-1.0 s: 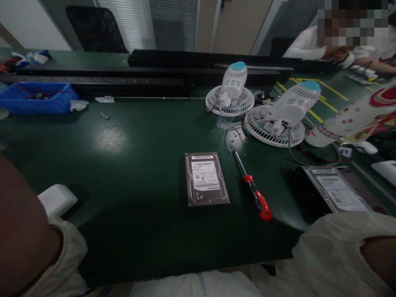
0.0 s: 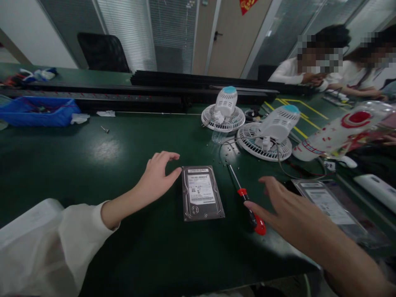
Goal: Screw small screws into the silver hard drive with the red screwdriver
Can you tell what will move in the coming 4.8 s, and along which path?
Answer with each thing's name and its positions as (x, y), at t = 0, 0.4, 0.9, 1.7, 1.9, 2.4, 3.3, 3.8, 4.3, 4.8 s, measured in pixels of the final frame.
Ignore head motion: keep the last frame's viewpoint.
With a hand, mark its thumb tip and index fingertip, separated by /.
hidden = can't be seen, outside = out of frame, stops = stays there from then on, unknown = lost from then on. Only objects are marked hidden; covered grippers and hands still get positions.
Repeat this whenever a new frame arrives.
red and black screwdriver: (247, 202) (245, 198) (295, 121) (229, 119) (227, 119) (219, 123) (201, 130) (199, 132) (193, 131) (182, 132)
left hand: (178, 167)/(179, 158) (184, 171)/(184, 166) (184, 171)/(184, 168) (193, 172)/(191, 163) (203, 168)/(201, 164) (209, 159)/(210, 159) (184, 172)/(184, 167) stops

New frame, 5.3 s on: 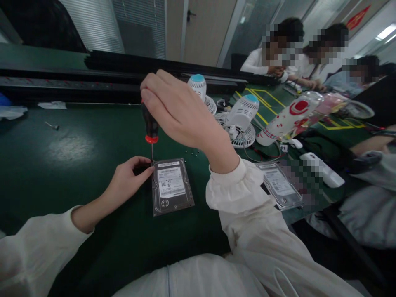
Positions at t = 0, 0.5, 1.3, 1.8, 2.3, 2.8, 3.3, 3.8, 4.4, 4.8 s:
right hand: (135, 90)/(141, 100) (148, 101)/(134, 78) (139, 102)/(133, 81) (138, 101)/(145, 97) (146, 110)/(138, 89) (141, 102)/(155, 104) (138, 99)/(136, 98) (136, 99)/(138, 103) (141, 102)/(137, 84) (139, 99)/(142, 99)

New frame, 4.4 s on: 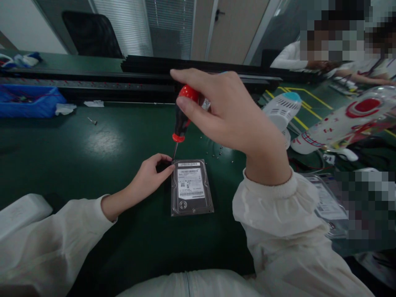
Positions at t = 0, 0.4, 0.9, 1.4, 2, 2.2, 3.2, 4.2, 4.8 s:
right hand: (175, 98)/(170, 80) (174, 95)/(174, 96) (170, 95)/(170, 85) (175, 92)/(167, 84) (173, 97)/(160, 78) (176, 96)/(160, 81) (173, 98)/(163, 78) (175, 97)/(157, 80) (168, 99)/(170, 104)

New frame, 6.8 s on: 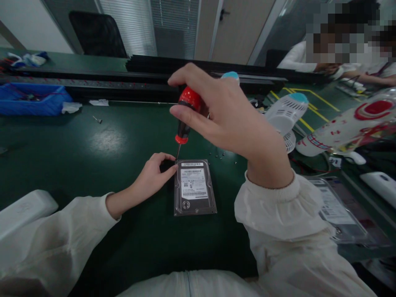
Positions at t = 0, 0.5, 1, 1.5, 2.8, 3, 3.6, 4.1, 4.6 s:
right hand: (174, 106)/(168, 91) (179, 97)/(181, 99) (187, 96)/(189, 107) (178, 95)/(179, 97) (177, 102)/(173, 86) (180, 104)/(174, 85) (179, 100)/(166, 74) (180, 104)/(170, 69) (177, 105)/(166, 82)

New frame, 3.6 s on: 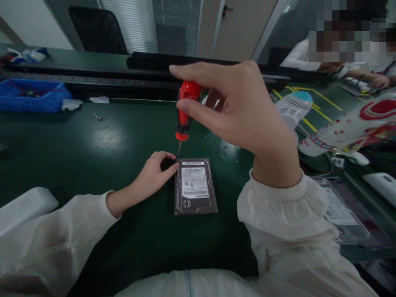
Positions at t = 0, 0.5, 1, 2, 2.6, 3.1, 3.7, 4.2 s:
right hand: (182, 96)/(168, 69) (183, 100)/(173, 64) (180, 102)/(168, 77) (184, 97)/(188, 98) (189, 92)/(185, 100) (187, 111)/(181, 100) (183, 100)/(182, 101) (189, 97)/(185, 100)

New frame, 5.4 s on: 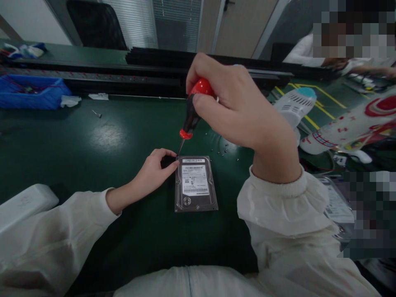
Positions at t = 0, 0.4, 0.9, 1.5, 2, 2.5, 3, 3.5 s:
right hand: (189, 94)/(186, 98) (188, 94)/(188, 96) (181, 94)/(182, 92) (186, 102)/(186, 94) (179, 97)/(184, 92) (184, 95)/(180, 88) (192, 103)/(179, 90) (182, 102)/(176, 89)

